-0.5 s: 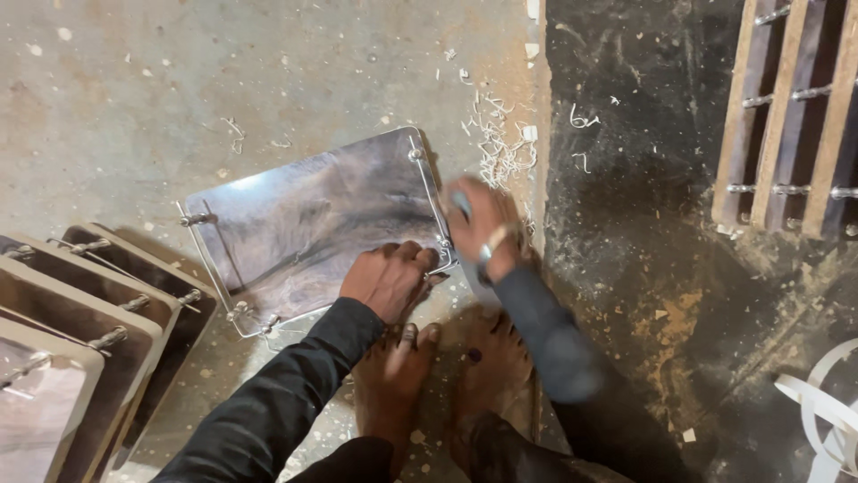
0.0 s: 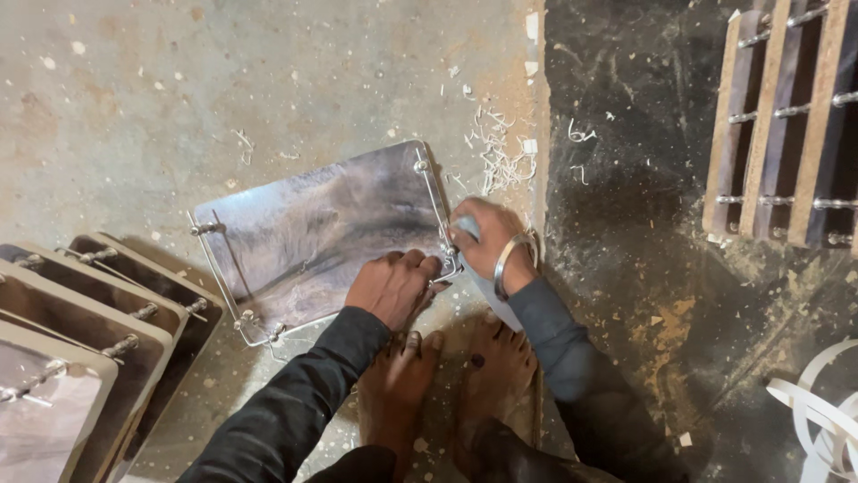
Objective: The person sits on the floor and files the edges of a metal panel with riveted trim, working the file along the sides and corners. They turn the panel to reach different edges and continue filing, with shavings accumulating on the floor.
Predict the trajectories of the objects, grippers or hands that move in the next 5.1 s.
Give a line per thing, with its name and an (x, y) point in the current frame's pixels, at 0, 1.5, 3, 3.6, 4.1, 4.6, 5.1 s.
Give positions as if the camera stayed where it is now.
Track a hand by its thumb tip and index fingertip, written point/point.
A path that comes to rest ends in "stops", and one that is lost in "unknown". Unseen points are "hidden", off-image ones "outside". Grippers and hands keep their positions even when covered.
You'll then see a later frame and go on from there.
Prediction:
marbled panel with metal rail trim: (322, 239) (326, 225) outside outside outside outside outside
flat metal filing blade: (483, 275) hidden hidden (479, 259) (479, 259) (499, 203) (486, 221)
left hand: (439, 287)/(427, 273) (380, 293)/(366, 266) (72, 408)/(27, 434) (51, 423)/(19, 443) (59, 427)/(14, 451) (45, 439)/outside (386, 310)/(376, 287)
right hand: (448, 228)/(451, 216) (463, 226)/(454, 215) (106, 229)/(79, 219) (43, 65)/outside (525, 207)/(511, 127) (473, 232)/(507, 175) (474, 239)/(507, 190)

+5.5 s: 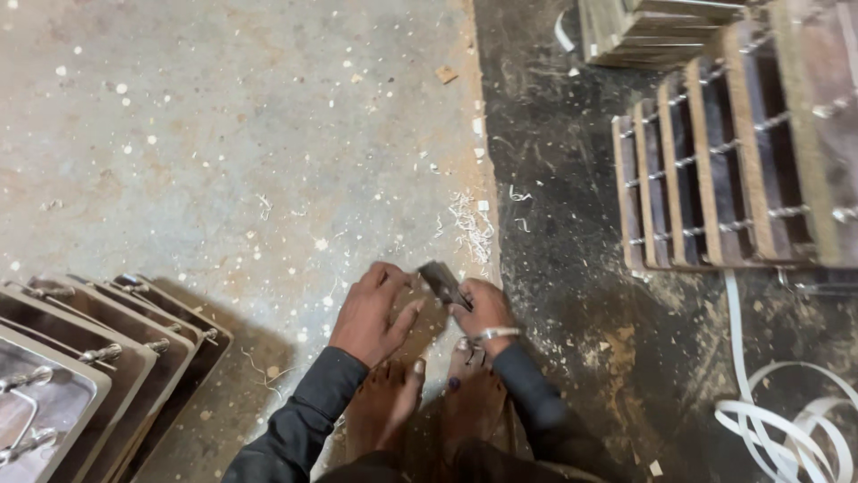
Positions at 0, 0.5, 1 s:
marbled panel with metal rail trim: (34, 409) (34, 409) outside
flat metal filing blade: (444, 286) (445, 305) (451, 267)
left hand: (414, 305)/(410, 282) (242, 379)/(210, 355) (64, 433)/(15, 427)
right hand: (445, 301)/(458, 288) (440, 301)/(438, 292) (478, 279)/(473, 262)

